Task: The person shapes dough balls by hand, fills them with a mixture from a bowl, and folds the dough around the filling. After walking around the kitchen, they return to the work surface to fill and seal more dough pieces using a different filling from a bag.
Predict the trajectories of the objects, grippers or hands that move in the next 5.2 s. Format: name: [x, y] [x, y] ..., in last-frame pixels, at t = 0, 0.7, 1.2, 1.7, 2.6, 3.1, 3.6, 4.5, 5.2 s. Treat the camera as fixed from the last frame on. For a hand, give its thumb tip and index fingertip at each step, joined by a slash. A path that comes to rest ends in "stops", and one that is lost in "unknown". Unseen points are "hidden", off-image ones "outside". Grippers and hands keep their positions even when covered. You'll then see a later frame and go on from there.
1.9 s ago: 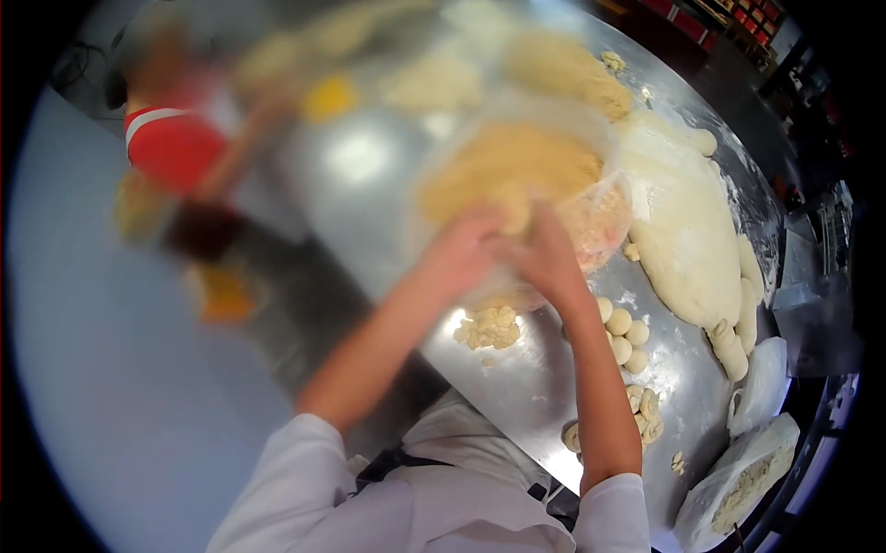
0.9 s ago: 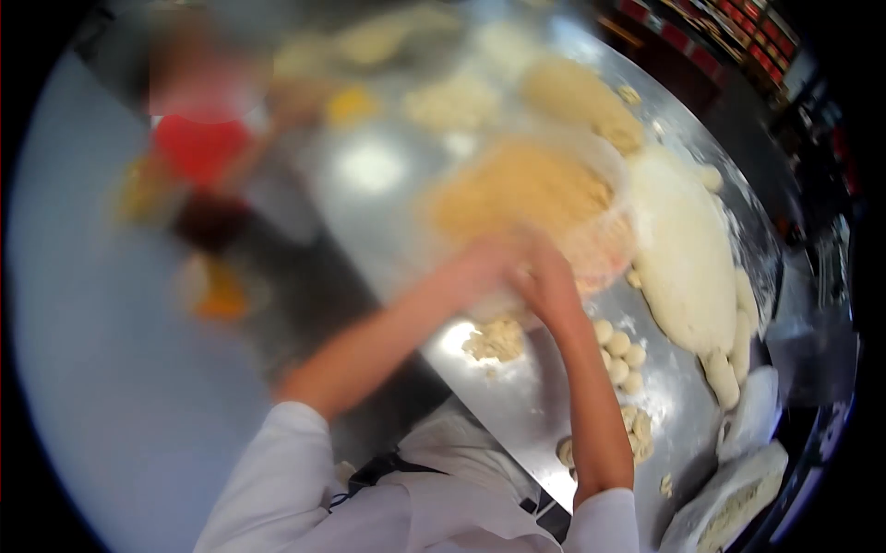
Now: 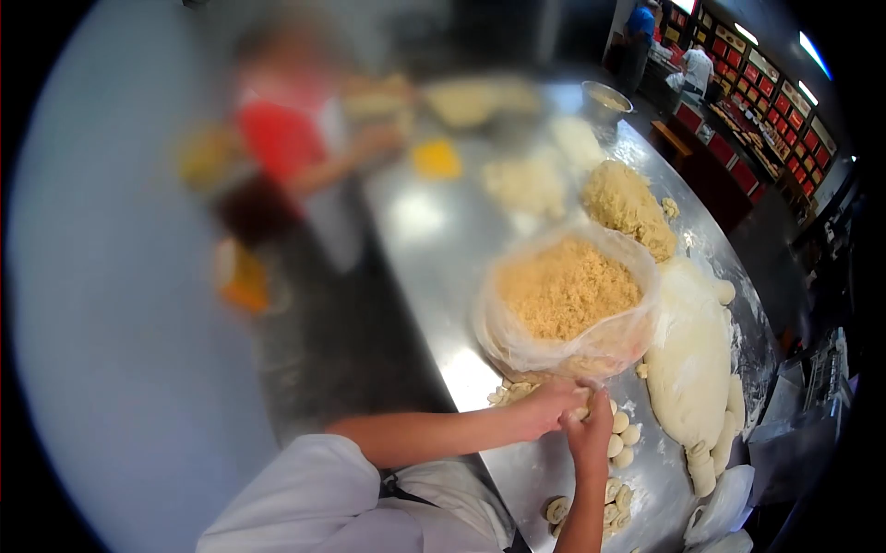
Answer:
pale filled dough ball: [580, 409] [571, 475] [576, 490] [589, 488] [572, 475] [571, 492] [577, 505] [556, 500] [522, 488]
left hand: [585, 394]/[593, 389] [569, 460]/[572, 468] [583, 492]/[580, 499] [591, 480]/[600, 486] [566, 455]/[569, 481] [569, 474]/[577, 490] [576, 488]/[580, 502] [567, 483]/[570, 494] [542, 466]/[535, 487]
right hand: [559, 415]/[583, 382] [557, 477]/[600, 444] [568, 488]/[583, 467] [607, 485]/[605, 469] [571, 469]/[568, 447] [592, 498]/[604, 463] [607, 508]/[592, 491] [569, 507]/[579, 493] [561, 438]/[567, 447]

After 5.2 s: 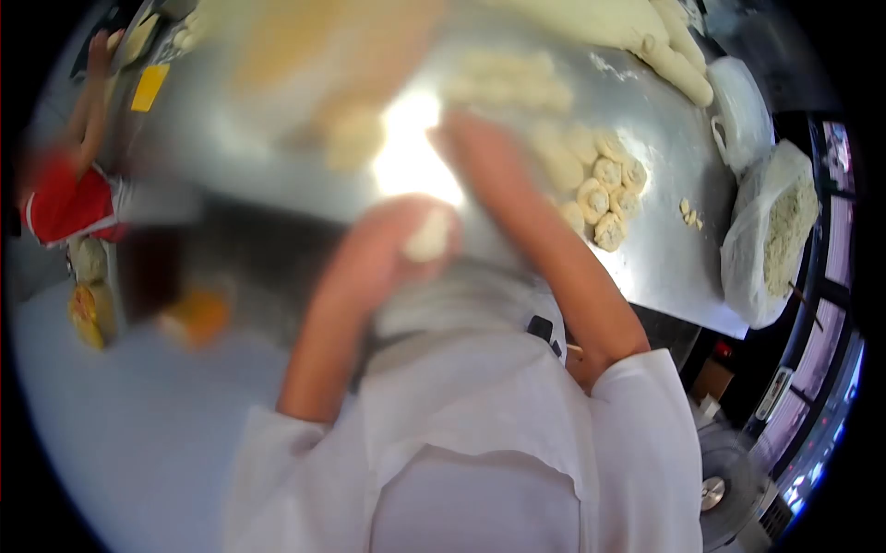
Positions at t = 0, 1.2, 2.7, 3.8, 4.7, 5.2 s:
pale filled dough ball: [428, 235] [513, 197] [433, 222] [434, 202] [573, 75] [568, 73]
pale swirled dough piece: [611, 147] [611, 147] [611, 147] [611, 147] [611, 147] [633, 152]
left hand: [412, 189]/[441, 221] [481, 170]/[518, 168] [416, 177]/[451, 189] [357, 188]/[361, 171] [422, 179]/[436, 173] [428, 178]/[441, 174]
right hand: [429, 133]/[454, 137] [509, 184]/[499, 170] [434, 196]/[436, 182] [482, 209]/[484, 168] [571, 80]/[572, 56] [631, 141]/[637, 149]

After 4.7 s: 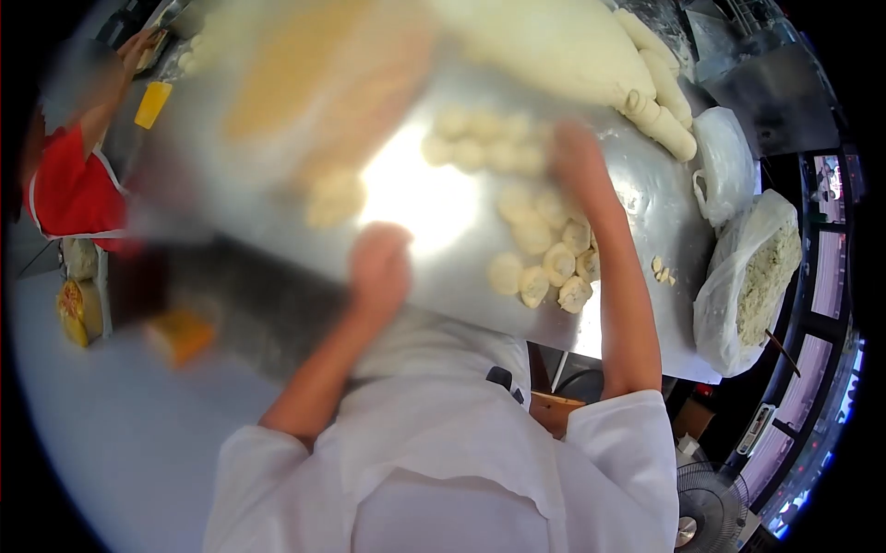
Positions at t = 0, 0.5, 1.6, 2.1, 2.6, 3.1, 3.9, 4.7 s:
pale swirled dough piece: [580, 210] [604, 215] [291, 216] [249, 119] [280, 90] [275, 95] [263, 96] [436, 217]
left hand: [394, 241]/[407, 237] [399, 240]/[412, 237] [263, 206]/[286, 182] [222, 106]/[242, 95] [255, 77]/[275, 64] [254, 83]/[269, 68] [253, 97]/[262, 77] [399, 198]/[443, 195]
right hand: [545, 145]/[549, 120] [602, 205]/[609, 212] [297, 61]/[285, 34] [283, 46]/[287, 40] [274, 89]/[254, 58] [274, 90]/[258, 81] [285, 107]/[268, 95] [408, 237]/[424, 190]

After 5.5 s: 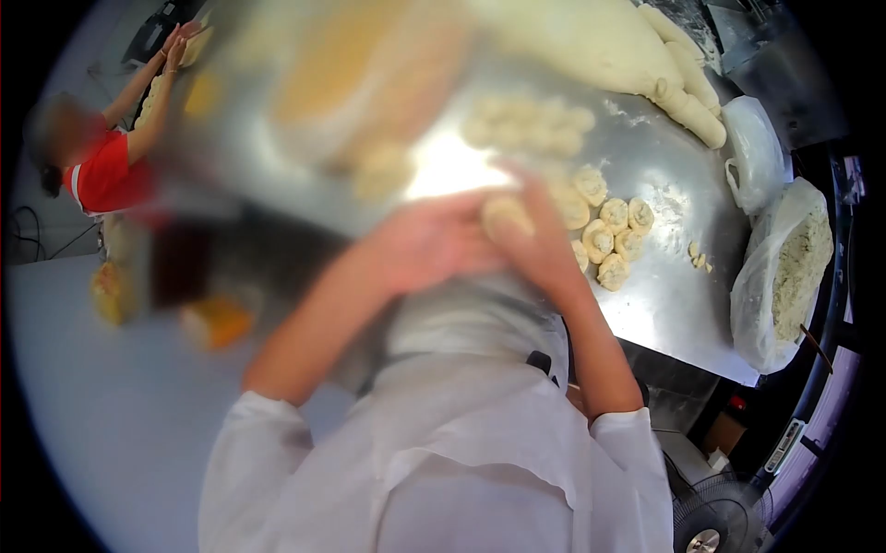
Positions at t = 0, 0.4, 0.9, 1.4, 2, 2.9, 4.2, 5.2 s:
pale swirled dough piece: [505, 217] [487, 216] [468, 214] [505, 210] [488, 216] [500, 228] [605, 313] [460, 224]
left hand: [479, 193]/[509, 202] [472, 201]/[494, 198] [453, 203]/[472, 203] [480, 196]/[508, 200] [460, 199]/[499, 213] [474, 205]/[515, 221] [622, 279]/[617, 312] [396, 208]/[402, 197]
right hand: [491, 222]/[494, 164] [471, 238]/[481, 184] [456, 218]/[452, 185] [486, 213]/[500, 152] [466, 214]/[465, 169] [510, 198]/[485, 186] [659, 237]/[656, 249] [469, 250]/[472, 206]

